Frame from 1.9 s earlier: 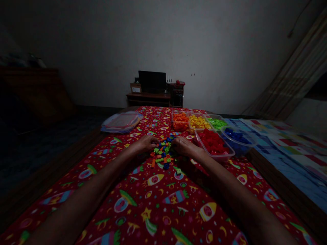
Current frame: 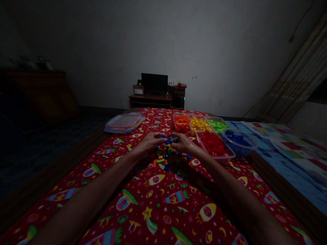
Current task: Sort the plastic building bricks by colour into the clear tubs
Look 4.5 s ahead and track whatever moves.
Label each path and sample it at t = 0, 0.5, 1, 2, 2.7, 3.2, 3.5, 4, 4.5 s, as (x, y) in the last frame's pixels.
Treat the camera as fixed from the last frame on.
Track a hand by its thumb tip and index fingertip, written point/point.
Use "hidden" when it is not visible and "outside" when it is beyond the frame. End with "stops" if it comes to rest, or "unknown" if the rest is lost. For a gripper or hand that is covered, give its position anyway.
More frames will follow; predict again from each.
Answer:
bunch of blue bricks: (169, 141) (170, 144) (171, 142) (233, 131) hidden hidden hidden hidden hidden
bunch of green bricks: hidden hidden hidden hidden hidden hidden (159, 139) (160, 148) (158, 141)
left hand: (168, 140)/(167, 138) (174, 141)/(171, 150) (169, 136)/(173, 142) (159, 139)/(162, 138) (157, 145)/(160, 142) (164, 148)/(168, 146) (160, 140)/(160, 139) (160, 155)/(162, 156) (163, 145)/(164, 142)
right hand: (171, 145)/(167, 138) (171, 148)/(169, 147) (172, 141)/(172, 144) (231, 126)/(231, 127) (184, 142)/(181, 140) (184, 147)/(181, 146) (180, 143)/(177, 143) (178, 146)/(174, 145) (173, 151)/(169, 152)

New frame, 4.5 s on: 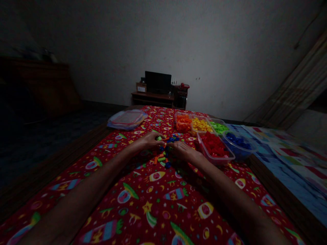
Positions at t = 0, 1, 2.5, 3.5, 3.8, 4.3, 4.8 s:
bunch of green bricks: (160, 139) (170, 139) hidden hidden hidden hidden hidden
bunch of orange bricks: hidden hidden hidden hidden hidden (161, 140) (168, 143)
left hand: (164, 143)/(165, 140) (172, 141)/(173, 136) (161, 140)/(164, 138) (166, 144)/(169, 140) (168, 146)/(173, 140) (166, 143)/(167, 138) (170, 142)/(171, 140)

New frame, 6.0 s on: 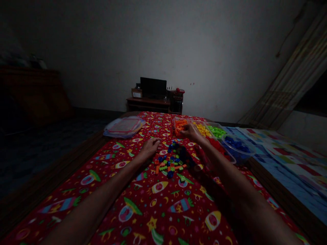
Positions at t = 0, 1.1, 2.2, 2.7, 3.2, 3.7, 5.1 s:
bunch of blue bricks: hidden hidden hidden (164, 149) (165, 148) (169, 151) (224, 132)
left hand: (161, 142)/(163, 141) (158, 148)/(162, 147) (170, 152)/(174, 145) (168, 152)/(168, 152) (168, 150)/(167, 149) (168, 154)/(170, 153) (170, 154)/(172, 152)
right hand: (181, 132)/(180, 133) (186, 142)/(187, 142) unknown

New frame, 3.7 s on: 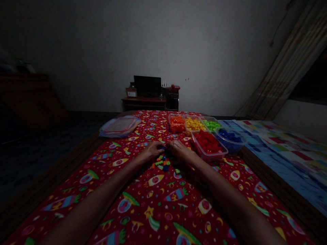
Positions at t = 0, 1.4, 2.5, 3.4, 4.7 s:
bunch of blue bricks: (165, 146) (216, 125) hidden hidden hidden
bunch of blue bricks: hidden hidden (166, 148) (169, 144) (221, 131)
left hand: (164, 150)/(165, 148) (165, 150)/(167, 147) (167, 153)/(166, 152) (171, 144)/(167, 143) (161, 146)/(161, 147)
right hand: (170, 149)/(168, 150) (212, 123)/(211, 122) (178, 147)/(175, 146) (168, 149)/(164, 146) (219, 128)/(220, 124)

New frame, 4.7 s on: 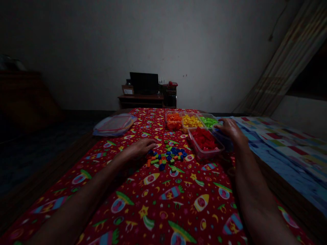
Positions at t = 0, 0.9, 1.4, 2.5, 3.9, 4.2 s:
pile of mixed-colour bricks: (167, 157) (171, 149) (165, 145) (166, 155) stops
bunch of green bricks: hidden hidden hidden (169, 143) (186, 125) (213, 116)
left hand: (157, 144)/(158, 145) (172, 149)/(168, 136) (176, 164)/(181, 164) (167, 146)/(169, 145) (158, 130)/(161, 124) (157, 133)/(162, 132)
right hand: (216, 124)/(217, 120) (181, 142)/(180, 144) unknown

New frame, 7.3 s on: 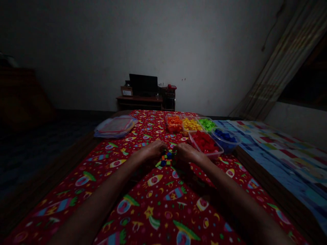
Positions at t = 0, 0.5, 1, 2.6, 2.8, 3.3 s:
bunch of green bricks: hidden (171, 150) (174, 149) (174, 144) (175, 143) (213, 117)
left hand: (160, 153)/(168, 153) (160, 147)/(164, 146) (163, 154)/(166, 158) (174, 144)/(175, 129) (170, 135)/(169, 123) (152, 140)/(155, 139)
right hand: (177, 155)/(175, 153) (173, 153)/(170, 155) (177, 153)/(176, 154) (171, 137)/(169, 141) (172, 137)/(172, 139) (210, 116)/(209, 117)

